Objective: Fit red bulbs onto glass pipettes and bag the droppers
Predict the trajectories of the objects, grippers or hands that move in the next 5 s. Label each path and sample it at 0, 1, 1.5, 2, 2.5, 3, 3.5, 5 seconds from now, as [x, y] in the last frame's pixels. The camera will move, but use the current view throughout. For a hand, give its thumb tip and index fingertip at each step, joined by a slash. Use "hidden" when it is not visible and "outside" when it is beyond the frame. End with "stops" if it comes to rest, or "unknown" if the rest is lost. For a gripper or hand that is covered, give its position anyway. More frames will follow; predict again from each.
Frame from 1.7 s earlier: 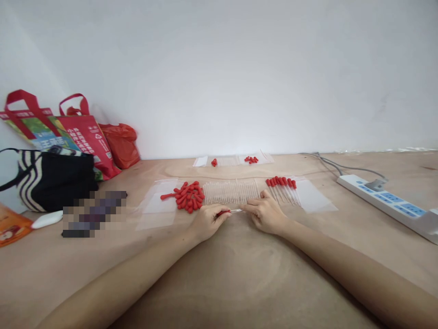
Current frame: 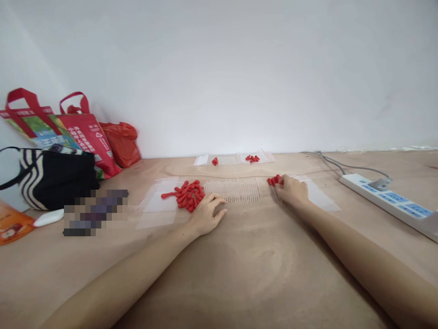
red rubber bulb: hidden [199, 194] [218, 197] [227, 206] [227, 206] [227, 213] [228, 217] hidden
glass pipette: hidden [258, 190] [249, 201] [246, 206] [243, 207] [242, 212] [243, 217] hidden
left hand: [224, 210]/[227, 205] [206, 195]/[205, 195] [222, 199]/[221, 198] [227, 207]/[233, 204] [229, 209]/[232, 207] [231, 214]/[234, 214] [235, 219]/[237, 217] [222, 207]/[221, 205]
right hand: [279, 184]/[281, 186] [261, 184]/[263, 186] [262, 207]/[252, 201] [252, 208]/[249, 210] [251, 210]/[247, 211] [249, 214]/[247, 218] [249, 216]/[245, 221] [268, 185]/[271, 185]

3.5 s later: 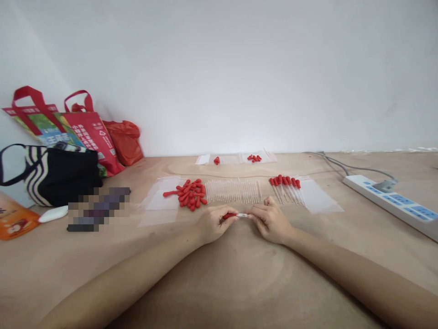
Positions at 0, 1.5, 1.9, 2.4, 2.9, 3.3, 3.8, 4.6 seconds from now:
red rubber bulb: hidden hidden [197, 191] [201, 189] [228, 207] [229, 209] [231, 211] [229, 217]
glass pipette: hidden hidden [258, 191] [257, 190] [252, 200] [245, 208] [243, 211] [244, 216]
left hand: [236, 218]/[239, 216] [223, 206]/[223, 203] [204, 195]/[201, 193] [210, 194]/[207, 194] [233, 213]/[227, 207] [231, 212]/[235, 210] [233, 213]/[238, 215] [237, 219]/[237, 223]
right hand: [251, 215]/[247, 220] [270, 184]/[273, 185] [260, 189]/[262, 185] [261, 188]/[262, 185] [259, 207]/[254, 206] [252, 211]/[247, 211] [252, 213]/[245, 215] [250, 218]/[246, 221]

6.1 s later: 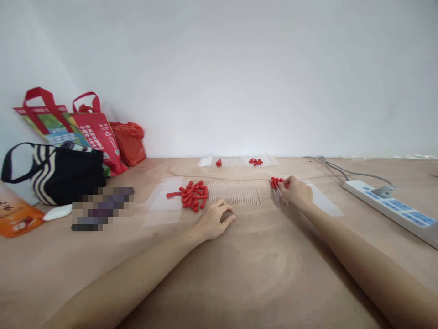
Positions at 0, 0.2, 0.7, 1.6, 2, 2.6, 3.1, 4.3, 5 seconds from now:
red rubber bulb: hidden hidden hidden [212, 187] [229, 209] [233, 212] [233, 211] [233, 225] [260, 183]
glass pipette: hidden [259, 195] [257, 193] [259, 198] [253, 204] [247, 211] [246, 211] [246, 224] [267, 192]
left hand: [233, 217]/[234, 215] [233, 218]/[233, 216] [208, 202]/[200, 200] [212, 191]/[218, 188] [235, 215]/[227, 210] [237, 218]/[230, 213] [237, 216]/[231, 210] [240, 228]/[240, 230] [233, 218]/[235, 209]
right hand: [280, 185]/[283, 188] [264, 189]/[268, 192] [258, 192]/[261, 195] [264, 205]/[264, 207] [261, 209]/[255, 208] [254, 213]/[248, 214] [253, 214]/[247, 214] [249, 224]/[246, 230] [267, 193]/[265, 196]

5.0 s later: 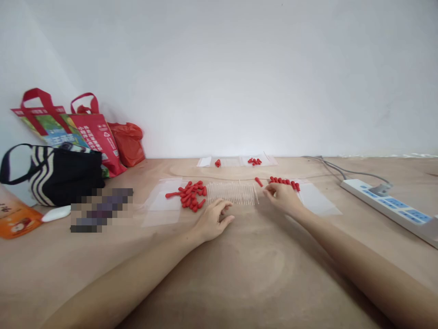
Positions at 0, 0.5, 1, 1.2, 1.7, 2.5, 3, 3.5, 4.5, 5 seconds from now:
red rubber bulb: [259, 182] [268, 184] hidden hidden hidden [269, 186] stops
glass pipette: [266, 191] hidden hidden hidden hidden [275, 196] stops
red rubber bulb: hidden hidden hidden hidden hidden [226, 208] [234, 212] [234, 215] [234, 224] [235, 219]
glass pipette: hidden hidden [256, 195] [254, 194] [256, 192] [257, 198] [246, 211] [245, 215] [245, 222] [246, 221]
left hand: [232, 217]/[234, 208] [233, 219]/[234, 217] [233, 219]/[234, 218] [232, 217]/[232, 215] [206, 199]/[202, 195] [228, 209]/[228, 207] [236, 215]/[237, 216] [237, 217]/[237, 219] [240, 225]/[240, 229] [239, 222]/[241, 222]
right hand: [266, 193]/[264, 195] [273, 190]/[274, 188] [259, 191]/[264, 192] [256, 193]/[261, 196] [259, 192]/[264, 197] [265, 207]/[258, 202] [257, 214]/[252, 216] [256, 217]/[250, 219] [252, 222]/[248, 226] [249, 223]/[248, 224]

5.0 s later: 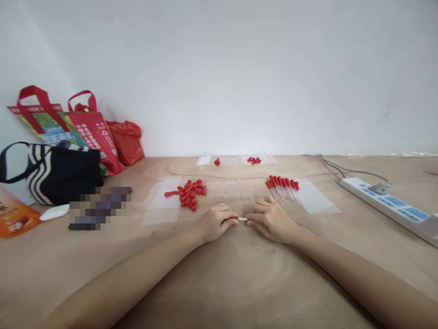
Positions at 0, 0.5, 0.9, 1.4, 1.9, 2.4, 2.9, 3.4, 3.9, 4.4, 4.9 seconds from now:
red rubber bulb: [234, 218] [263, 180] stops
glass pipette: [245, 219] hidden hidden hidden hidden hidden [269, 192] stops
red rubber bulb: hidden hidden hidden hidden [201, 188] [219, 189] [232, 219] [234, 211] [235, 216] [237, 222] [236, 223]
glass pipette: hidden hidden hidden [251, 193] [250, 192] [260, 200] [254, 206] [245, 212] [245, 217] [246, 221] [245, 223]
left hand: [239, 220]/[240, 221] [231, 214]/[233, 210] [232, 215]/[233, 211] [212, 192]/[211, 192] [204, 191]/[201, 193] [215, 194]/[215, 194] [237, 222]/[237, 215] [236, 213]/[238, 214] [237, 216]/[240, 220] [240, 222]/[240, 225] [241, 224]/[241, 226]
right hand: [248, 222]/[247, 222] [269, 188]/[270, 184] [263, 187]/[264, 189] [251, 189]/[254, 194] [253, 186]/[255, 192] [261, 201]/[263, 204] [258, 210]/[253, 210] [253, 216]/[248, 215] [253, 219]/[245, 219] [254, 221]/[247, 224] [248, 221]/[245, 227]

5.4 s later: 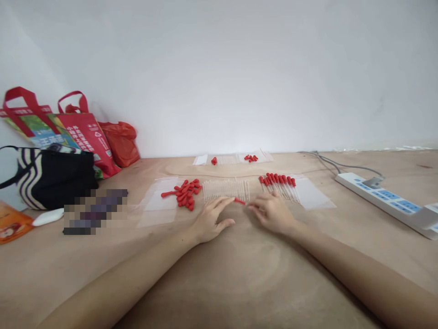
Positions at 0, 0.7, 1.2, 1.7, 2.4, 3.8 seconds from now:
red rubber bulb: [240, 201] [264, 178] hidden hidden hidden hidden
red rubber bulb: hidden hidden hidden [196, 184] [204, 186] [232, 215]
glass pipette: hidden hidden [245, 191] [244, 190] [256, 195] [240, 215]
left hand: [234, 221]/[237, 204] [237, 234]/[242, 213] [237, 235]/[242, 214] [203, 195]/[199, 193] [201, 190]/[202, 192] [234, 215]/[235, 218]
right hand: [252, 205]/[250, 206] [266, 183]/[267, 184] [249, 187]/[252, 184] [247, 187]/[251, 182] [260, 203]/[255, 197] [249, 216]/[240, 215]

